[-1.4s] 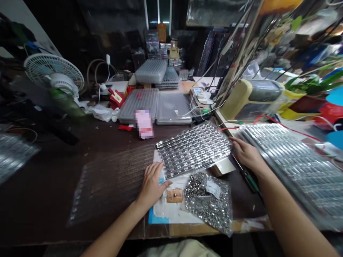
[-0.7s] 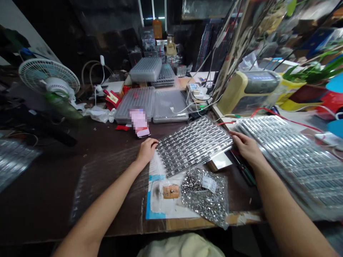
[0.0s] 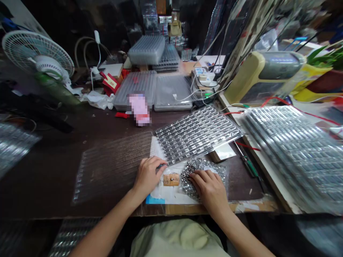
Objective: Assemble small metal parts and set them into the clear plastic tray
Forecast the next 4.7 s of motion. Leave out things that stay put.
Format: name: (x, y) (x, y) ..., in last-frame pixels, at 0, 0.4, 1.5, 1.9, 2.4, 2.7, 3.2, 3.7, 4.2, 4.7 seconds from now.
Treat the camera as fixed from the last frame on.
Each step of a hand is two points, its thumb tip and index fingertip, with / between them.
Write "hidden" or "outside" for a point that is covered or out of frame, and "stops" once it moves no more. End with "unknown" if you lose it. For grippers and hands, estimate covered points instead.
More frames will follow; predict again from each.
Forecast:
green-handled screwdriver: (248, 163) (248, 163) (248, 163) (248, 163) (248, 163) (248, 163) (248, 163) (246, 163) (232, 203) (206, 201)
small metal clasp: (160, 166) (162, 168) (170, 181) (160, 176) (174, 182) (175, 181) (175, 182) (165, 168) (170, 173) (175, 180)
left hand: (165, 166)/(166, 166) (163, 170)/(163, 172) (170, 180)/(173, 180) (160, 174)/(163, 173) (177, 179)/(179, 177) (177, 180)/(179, 179) (177, 180)/(180, 180) (167, 170)/(168, 165) (171, 169)/(173, 166) (178, 176)/(180, 172)
right hand: (192, 178)/(190, 177) (199, 179)/(195, 179) (190, 184)/(186, 183) (170, 179)/(168, 178) (189, 177)/(189, 177) (192, 176)/(190, 176) (192, 176)/(188, 174) (237, 164)/(232, 155) (222, 202)/(214, 189) (200, 205)/(190, 195)

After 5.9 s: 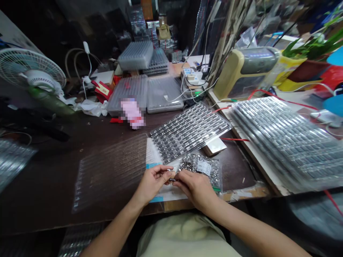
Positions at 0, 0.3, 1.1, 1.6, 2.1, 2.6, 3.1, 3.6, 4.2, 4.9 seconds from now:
green-handled screwdriver: (199, 186) (199, 182) (197, 190) (201, 183) (199, 179) (199, 178) (200, 178) (200, 177) (200, 171) (201, 178)
small metal clasp: (171, 175) (169, 173) (172, 179) (170, 174) (170, 171) (169, 170) (169, 170) (169, 168) (169, 167) (172, 171)
left hand: (174, 172)/(174, 169) (172, 171)/(173, 168) (174, 181)/(175, 177) (172, 173)/(172, 170) (171, 171)/(171, 167) (172, 170)/(172, 167) (172, 167)/(172, 165) (172, 168)/(171, 165) (171, 166)/(171, 164) (172, 172)/(174, 169)
right hand: (176, 182)/(175, 180) (173, 181)/(174, 179) (172, 188)/(175, 194) (173, 181)/(176, 179) (174, 179)/(176, 177) (174, 178)/(177, 177) (176, 175)/(174, 174) (174, 175)/(174, 174) (175, 173)/(174, 173) (173, 180)/(176, 182)

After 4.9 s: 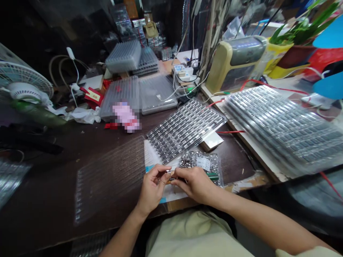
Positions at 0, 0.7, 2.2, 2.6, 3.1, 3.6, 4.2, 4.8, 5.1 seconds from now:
green-handled screwdriver: (198, 176) (226, 135) (234, 147) stops
small metal clasp: (169, 173) (131, 175) (121, 141) (119, 143) (116, 146) stops
small metal clasp: hidden hidden hidden hidden (147, 135) (137, 140) (154, 174) (165, 178) (164, 177)
left hand: (170, 173)/(172, 170) (148, 165)/(150, 161) (133, 138)/(135, 138) (132, 141)/(134, 141) (147, 134)/(149, 135) (139, 140)/(141, 140) (158, 173)/(159, 170) (168, 178)/(169, 176) (164, 175)/(165, 175)
right hand: (172, 181)/(174, 182) (223, 137)/(220, 128) (188, 169)/(183, 168) (189, 169)/(185, 168) (167, 177)/(167, 178) (167, 177)/(165, 176) (182, 170)/(180, 170) (183, 170)/(179, 170) (173, 173)/(173, 175)

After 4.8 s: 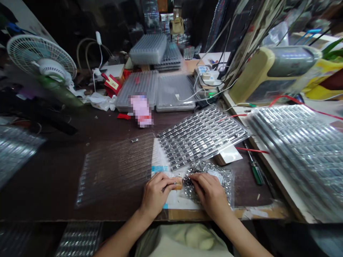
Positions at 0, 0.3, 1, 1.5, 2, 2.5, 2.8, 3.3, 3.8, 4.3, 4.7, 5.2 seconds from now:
small metal clasp: (174, 184) (173, 183) (167, 178) (179, 182) (161, 166) (136, 138) stops
small metal clasp: hidden hidden hidden hidden hidden hidden (159, 134) (164, 175) (173, 183) (167, 179) (165, 178) (178, 182)
left hand: (175, 184)/(177, 182) (171, 180)/(173, 180) (169, 179)/(171, 178) (181, 184)/(184, 184) (164, 160)/(167, 160) (142, 137)/(144, 136) (162, 133)/(161, 134) (165, 176)/(168, 173) (173, 184)/(176, 182) (168, 180)/(170, 179) (166, 179)/(168, 177) (179, 183)/(181, 181)
right hand: (194, 180)/(190, 179) (182, 181)/(182, 182) (180, 173)/(181, 176) (188, 176)/(187, 178) (183, 179)/(182, 179) (174, 182)/(171, 182) (184, 181)/(182, 174) (188, 180)/(186, 179) (188, 181)/(184, 178) (178, 183)/(180, 184) (180, 181)/(176, 175) (186, 181)/(184, 183)

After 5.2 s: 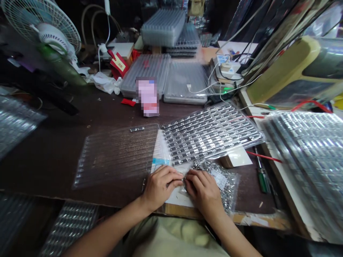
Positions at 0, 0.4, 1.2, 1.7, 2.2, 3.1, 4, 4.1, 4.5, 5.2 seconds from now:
small metal clasp: (181, 179) (180, 178) (140, 127) stops
small metal clasp: hidden hidden hidden hidden (168, 125) (163, 173) (174, 179) (174, 179) (165, 172) (177, 176)
left hand: (181, 180)/(183, 177) (182, 181)/(185, 180) (147, 127)/(148, 126) (187, 176)/(186, 190) (171, 129)/(172, 129) (166, 175)/(167, 170) (174, 179)/(177, 178) (174, 179)/(178, 177) (166, 172)/(168, 170) (177, 176)/(180, 174)
right hand: (188, 178)/(186, 179) (192, 178)/(189, 174) (189, 181)/(187, 180) (190, 188)/(189, 188) (201, 182)/(200, 181) (189, 178)/(185, 169) (198, 182)/(193, 181) (197, 181)/(191, 179) (178, 178)/(177, 178) (199, 187)/(189, 179)

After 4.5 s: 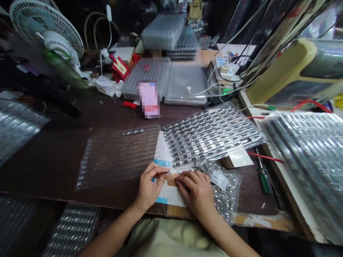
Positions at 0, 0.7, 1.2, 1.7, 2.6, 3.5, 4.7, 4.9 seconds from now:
small metal clasp: (167, 173) (179, 178) (183, 181) (146, 130) hidden (137, 131) stops
small metal clasp: hidden hidden hidden hidden (160, 131) (176, 180) (170, 171) (178, 177)
left hand: (167, 173)/(170, 171) (179, 177)/(182, 175) (183, 182)/(186, 180) (155, 131)/(156, 130) (160, 132)/(162, 130) (177, 180)/(180, 178) (170, 171)/(173, 169) (179, 176)/(182, 173)
right hand: (180, 179)/(178, 180) (200, 188)/(190, 181) (196, 185)/(189, 179) (197, 182)/(191, 178) (194, 185)/(182, 174) (197, 180)/(192, 178) (203, 189)/(191, 181) (201, 186)/(192, 180)

